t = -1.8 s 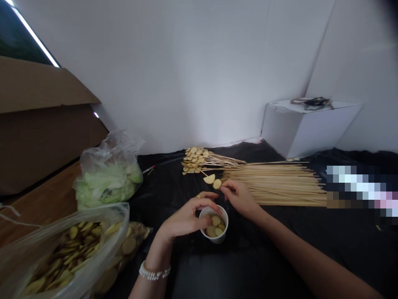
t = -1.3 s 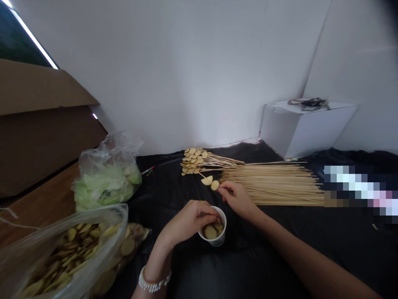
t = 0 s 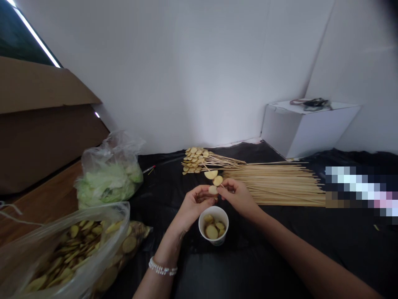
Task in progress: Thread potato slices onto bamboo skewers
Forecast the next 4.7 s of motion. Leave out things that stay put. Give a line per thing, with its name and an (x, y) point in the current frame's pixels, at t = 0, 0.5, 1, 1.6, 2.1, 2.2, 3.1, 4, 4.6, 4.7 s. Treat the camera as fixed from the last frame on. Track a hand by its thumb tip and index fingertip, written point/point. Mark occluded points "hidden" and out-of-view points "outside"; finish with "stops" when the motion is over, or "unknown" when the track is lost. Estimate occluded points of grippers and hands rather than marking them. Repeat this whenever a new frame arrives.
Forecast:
bamboo skewer with potato slices: (220, 184) (224, 180) (222, 183) (217, 187) (214, 193) stops
small round potato slice: (213, 190) (216, 186) (214, 189) (190, 183) (185, 182) (185, 182) (185, 183) (187, 186) stops
left hand: (216, 201)/(214, 190) (218, 213)/(220, 207) (209, 190)/(207, 187) (192, 184)/(191, 182) (184, 184)/(186, 181) (184, 184)/(185, 181) (187, 184)/(187, 183) (191, 186)/(190, 185) stops
right hand: (217, 188)/(219, 191) (220, 183)/(223, 187) (217, 187)/(221, 191) (217, 190)/(217, 195) (217, 195)/(215, 199) (217, 195)/(215, 199) (218, 195)/(219, 201) stops

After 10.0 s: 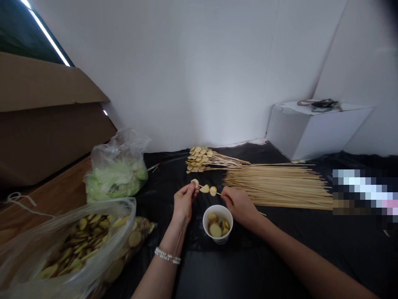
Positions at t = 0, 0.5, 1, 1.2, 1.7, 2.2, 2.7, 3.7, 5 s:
small round potato slice: (195, 183) (199, 185) (198, 184) (197, 183) (202, 174) (202, 173) (202, 175) (203, 172) (205, 182)
half-moon potato slice: hidden hidden hidden hidden hidden hidden hidden (215, 195) (190, 179)
left hand: (197, 183)/(197, 184) (201, 184)/(202, 186) (199, 183)/(200, 185) (198, 183)/(200, 184) (212, 198)/(212, 199) (210, 223)/(222, 208) (208, 215)/(218, 206) (211, 191)/(207, 190) (190, 184)/(190, 181)

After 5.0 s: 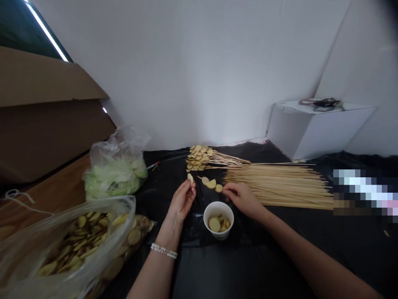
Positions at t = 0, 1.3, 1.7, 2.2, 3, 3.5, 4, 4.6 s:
small round potato slice: (205, 180) (203, 187) stops

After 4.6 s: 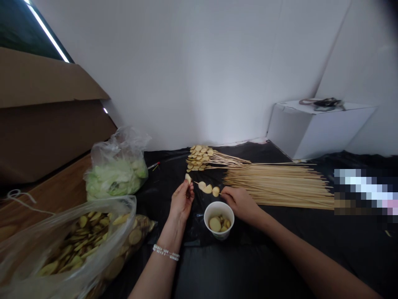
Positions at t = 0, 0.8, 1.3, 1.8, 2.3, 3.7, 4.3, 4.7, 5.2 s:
left hand: (188, 181)/(189, 180) (189, 182)/(192, 180) (191, 181)/(192, 181) (194, 181)/(194, 182) stops

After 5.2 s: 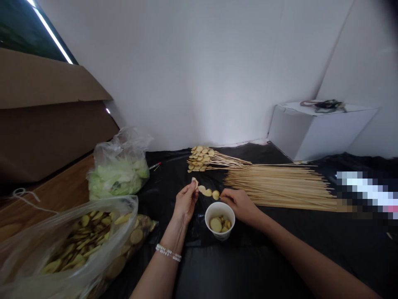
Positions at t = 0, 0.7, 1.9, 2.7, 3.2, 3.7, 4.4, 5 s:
bamboo skewer with potato slices: (220, 197) (220, 197) (227, 174) (240, 150) (216, 156) (216, 157) stops
small round potato slice: (201, 189) (202, 189) (215, 164) (227, 140) (204, 151) (204, 151) hidden hidden
half-moon potato slice: (195, 182) (195, 182) (210, 159) (223, 135) (199, 149) (199, 149) hidden hidden
left hand: (197, 182)/(196, 183) (198, 183)/(198, 184) (204, 183)/(207, 182) (216, 194)/(219, 194) stops
right hand: (222, 199)/(223, 206) (222, 198)/(225, 206) (235, 181)/(233, 184) (249, 156)/(246, 157) (216, 159)/(214, 162) (217, 162)/(216, 164) (247, 168)/(243, 168) (256, 183)/(254, 186)

